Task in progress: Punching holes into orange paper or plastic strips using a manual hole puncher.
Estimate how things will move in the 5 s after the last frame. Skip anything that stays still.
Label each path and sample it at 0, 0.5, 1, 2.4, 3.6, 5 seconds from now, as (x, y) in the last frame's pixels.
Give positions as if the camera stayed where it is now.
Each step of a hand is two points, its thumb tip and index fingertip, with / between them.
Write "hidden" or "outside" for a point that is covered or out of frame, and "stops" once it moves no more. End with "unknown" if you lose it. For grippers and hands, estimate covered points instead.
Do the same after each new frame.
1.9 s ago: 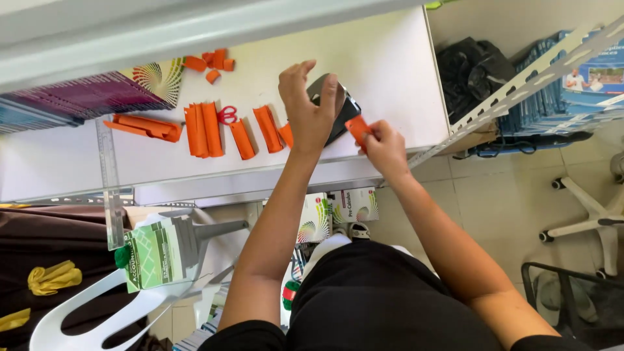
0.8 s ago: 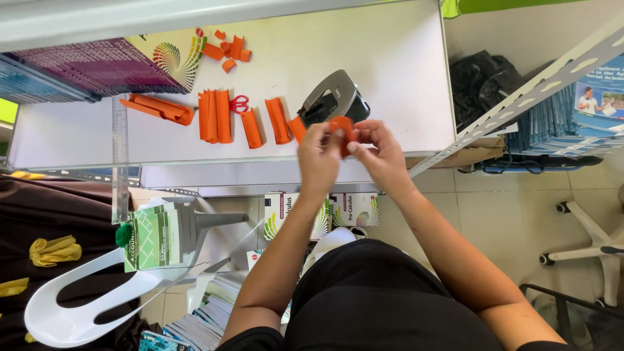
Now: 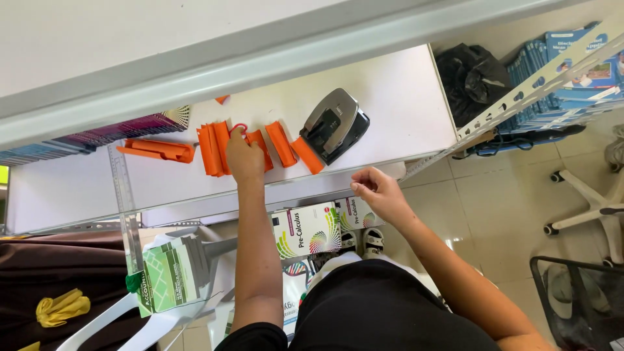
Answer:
short curled orange strip: (287, 154) (248, 147) (252, 159) (254, 164) (247, 168) (247, 168)
left hand: (253, 143)/(241, 129) (241, 139)/(227, 126) (246, 151)/(235, 142) (253, 154)/(244, 146) (135, 229)/(104, 237) (158, 251)/(131, 255)
right hand: (354, 184)/(355, 180) (354, 187)/(354, 183) (342, 197)/(343, 194) (329, 204)/(330, 201) (302, 214)/(305, 211) (300, 217)/(302, 215)

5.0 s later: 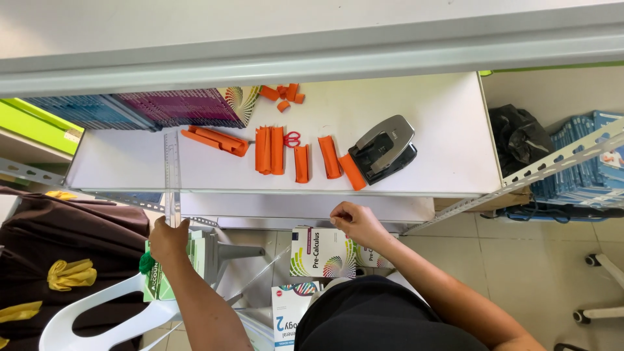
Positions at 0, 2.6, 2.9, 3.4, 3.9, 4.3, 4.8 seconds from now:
right hand: (332, 220)/(334, 218) (319, 233)/(319, 231) (321, 227)/(322, 225) (353, 200)/(354, 198) (350, 190)/(350, 190) (348, 191)/(350, 191) (339, 177)/(340, 177)

